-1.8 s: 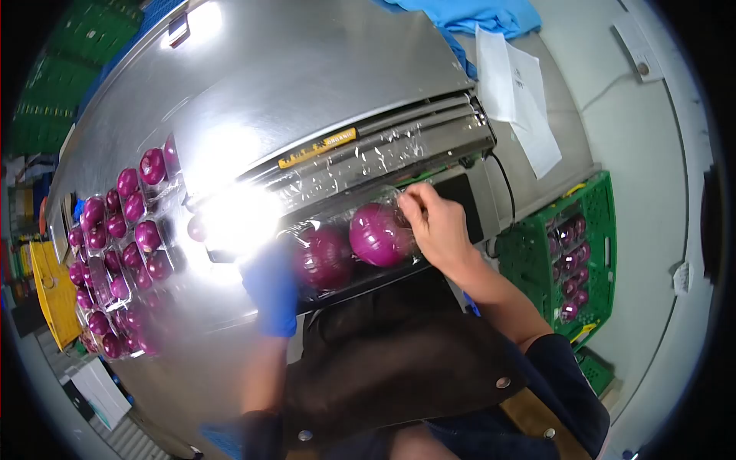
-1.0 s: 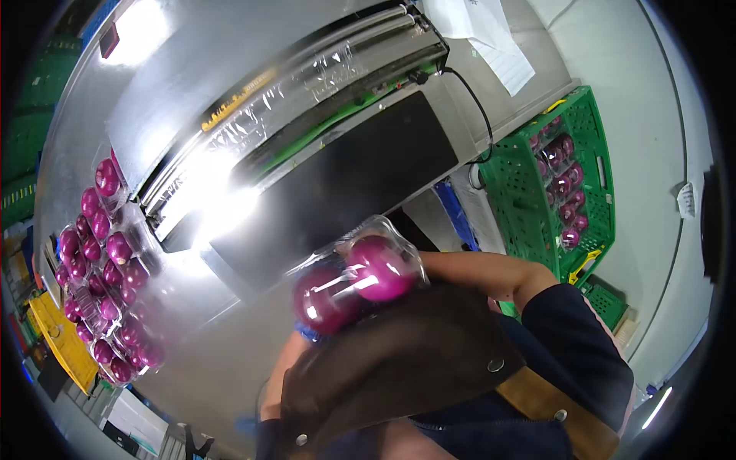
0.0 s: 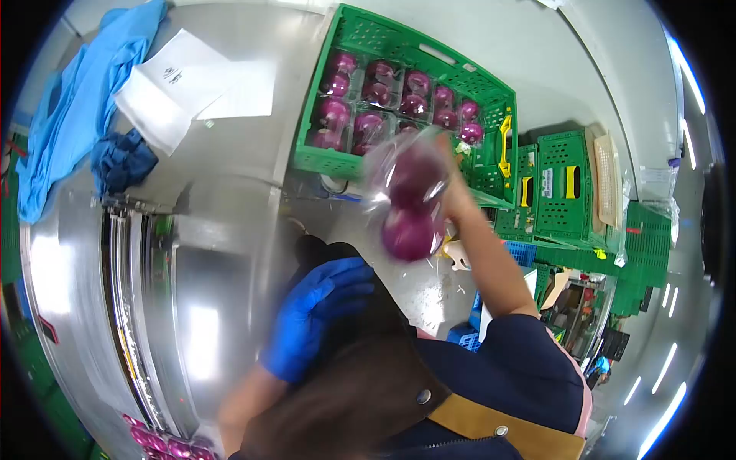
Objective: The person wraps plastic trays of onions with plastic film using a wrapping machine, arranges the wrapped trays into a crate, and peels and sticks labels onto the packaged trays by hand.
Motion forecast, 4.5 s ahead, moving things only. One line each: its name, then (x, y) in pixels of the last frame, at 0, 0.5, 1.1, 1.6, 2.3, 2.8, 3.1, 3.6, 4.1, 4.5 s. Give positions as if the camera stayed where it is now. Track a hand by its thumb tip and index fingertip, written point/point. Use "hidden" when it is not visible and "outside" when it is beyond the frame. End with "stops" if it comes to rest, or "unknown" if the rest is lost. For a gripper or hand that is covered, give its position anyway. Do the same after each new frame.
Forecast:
clear plastic tray of two red onions: (412, 198) (448, 164) (439, 116) hidden hidden hidden hidden hidden hidden hidden
clear plastic tray of two red onions: hidden hidden hidden (164, 419) outside (93, 369) (88, 380) (88, 380) (123, 426) (194, 386)
left hand: (331, 278)/(355, 266) (275, 246)/(296, 248) (167, 444)/(167, 431) (185, 421)/(188, 416) outside (103, 384)/(113, 387) (159, 434)/(130, 421) unknown
right hand: (447, 134)/(402, 145) (464, 136)/(461, 154) (453, 101)/(451, 97) (167, 411)/(164, 407) outside (92, 369)/(76, 338) (108, 300)/(89, 312) unknown

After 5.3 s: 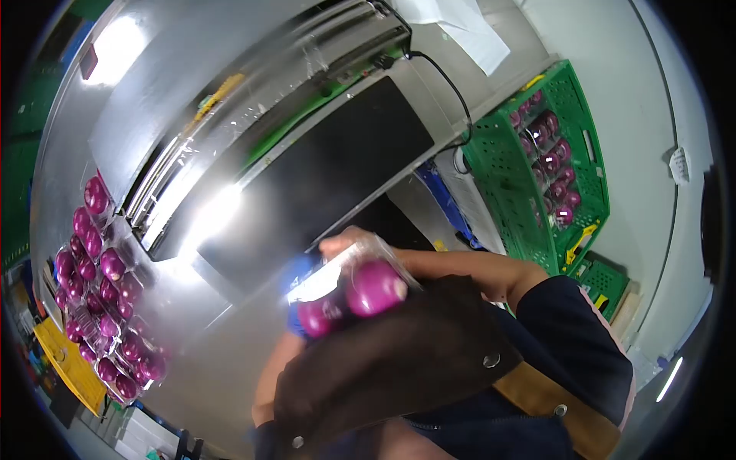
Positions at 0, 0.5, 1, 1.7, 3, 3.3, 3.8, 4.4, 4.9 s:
clear plastic tray of two red onions: (351, 294) (406, 317) (592, 229) (539, 237) hidden hidden hidden hidden hidden
white label backing sheet with handwriting: (437, 11) (437, 11) (437, 11) (437, 11) (437, 11) outside (501, 34) (537, 98) (529, 98)
left hand: (318, 265)/(323, 257) (418, 256)/(425, 252) (582, 223)/(582, 211) (535, 230)/(544, 233) (539, 93)/(529, 94) (521, 81)/(517, 80) (489, 26)/(451, 6) (560, 81)/(549, 63) (553, 72)/(537, 64)
right hand: (328, 257)/(322, 264) (509, 280)/(498, 238) (619, 224)/(607, 223) (561, 227)/(551, 239) (463, 44)/(461, 34) (473, 19)/outside (580, 69)/(576, 56) (583, 133)/(587, 121) (588, 130)/(587, 115)

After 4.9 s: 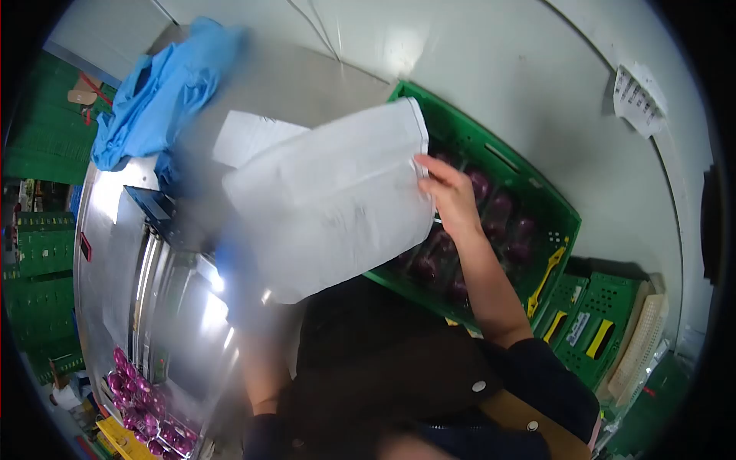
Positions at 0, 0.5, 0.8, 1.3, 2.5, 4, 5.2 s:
white label backing sheet with handwriting: (330, 198) (338, 169) (345, 188) (346, 244) (394, 270) (306, 275) (296, 388)
small green and white sticker: hidden hidden (449, 131) (397, 146) hidden (543, 226) hidden
left hand: (230, 229)/(247, 208) (232, 264)/(277, 239) (240, 250)/(269, 231) (241, 201)/(260, 164) (422, 212)/(420, 200) (223, 238)/(245, 240) (219, 379)/(240, 377)
right hand: (421, 184)/(418, 159) (411, 167)/(412, 145) (423, 168)/(425, 152) (400, 154)/(389, 145) (454, 214)/(447, 202) (545, 224)/(547, 224) (331, 430)/(311, 386)

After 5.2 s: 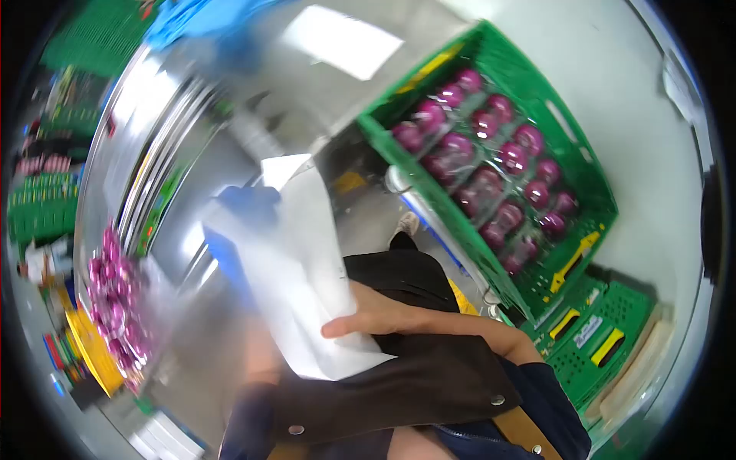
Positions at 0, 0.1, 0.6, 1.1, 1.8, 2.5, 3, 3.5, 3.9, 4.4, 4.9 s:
white label backing sheet with handwriting: (297, 270) (273, 304) (221, 343) (218, 352) hidden hidden hidden hidden hidden hidden hidden
sheet of green and white labels: (342, 41) (342, 41) (342, 41) (342, 41) (342, 41) (333, 37) (326, 46) (373, 70) (353, 133) (425, 132) (426, 100)
left hand: (210, 204)/(238, 212) (206, 260)/(218, 261) (222, 345)/(217, 334) (219, 349)/(221, 341) (240, 302)/(252, 295) (258, 227)/(274, 214) (306, 112)/(309, 104) (349, 126)/(339, 103) (253, 80)/(227, 46) (228, 147)/(312, 127) (316, 103)/(322, 63)
right hand: (325, 333)/(316, 272) (308, 316)/(306, 293) (220, 346)/(209, 329) (213, 360)/(205, 351) (242, 307)/(252, 309) (360, 73)/(364, 53) (363, 19)/(363, 26) (421, 2)/outside (448, 38)/(420, 29) (560, 123)/(542, 100) (520, 207)/(509, 197)

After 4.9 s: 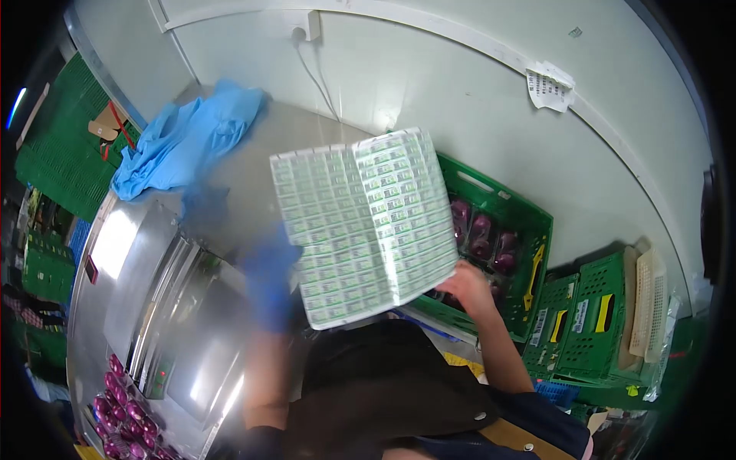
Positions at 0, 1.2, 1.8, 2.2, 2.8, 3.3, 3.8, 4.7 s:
sheet of green and white labels: (363, 225) (370, 300) (376, 299) (374, 307) (372, 303) (381, 289) (386, 295) (402, 320)
left hand: (296, 254)/(291, 225) (340, 261)/(328, 223) (360, 267)/(355, 226) (353, 266)/(348, 240) (346, 272)/(341, 270) (334, 273)/(329, 269) (345, 286)/(344, 275) (354, 266)/(356, 271)
right hand: (458, 267)/(447, 265) (362, 260)/(359, 245) (373, 261)/(368, 248) (369, 270)/(367, 258) (369, 274)/(372, 260) (404, 272)/(412, 260) (412, 283)/(415, 260) (402, 275)/(414, 265)

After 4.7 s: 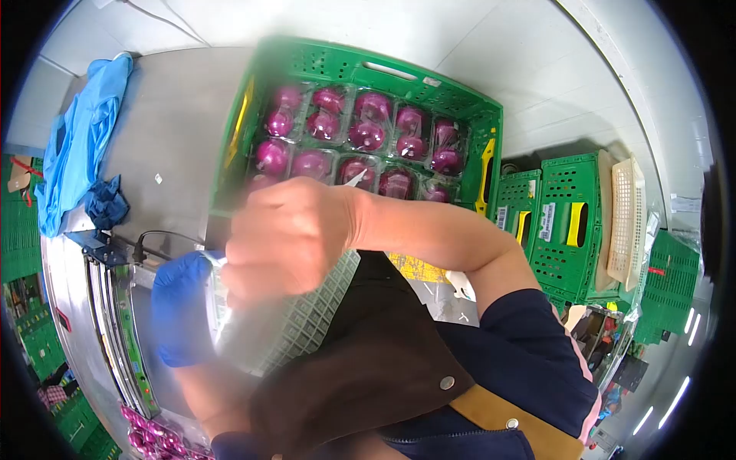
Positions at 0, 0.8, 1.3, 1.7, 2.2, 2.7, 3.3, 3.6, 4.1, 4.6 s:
sheet of green and white labels: (287, 313) (325, 262) (316, 274) (304, 290) (299, 291) (279, 267) (281, 242) (278, 255) (247, 265) (218, 278)
left hand: (200, 267)/(211, 266) (178, 258)/(195, 282) (182, 298)/(188, 305) (181, 311)/(185, 319) (188, 312)/(192, 320) (198, 277)/(194, 277) (185, 286)/(192, 288) (167, 295)/(177, 307) (161, 271)/(168, 269) (197, 274)/(173, 248)
right hand: (240, 284)/(248, 270) (413, 109)/(426, 108) (417, 110)/(423, 103) (372, 99)/(367, 86) (333, 88)/(317, 79) (284, 104)/(277, 92) (282, 79)/(285, 86) (289, 82)/(300, 82) (232, 205)/(212, 168) (208, 253)/(208, 240)

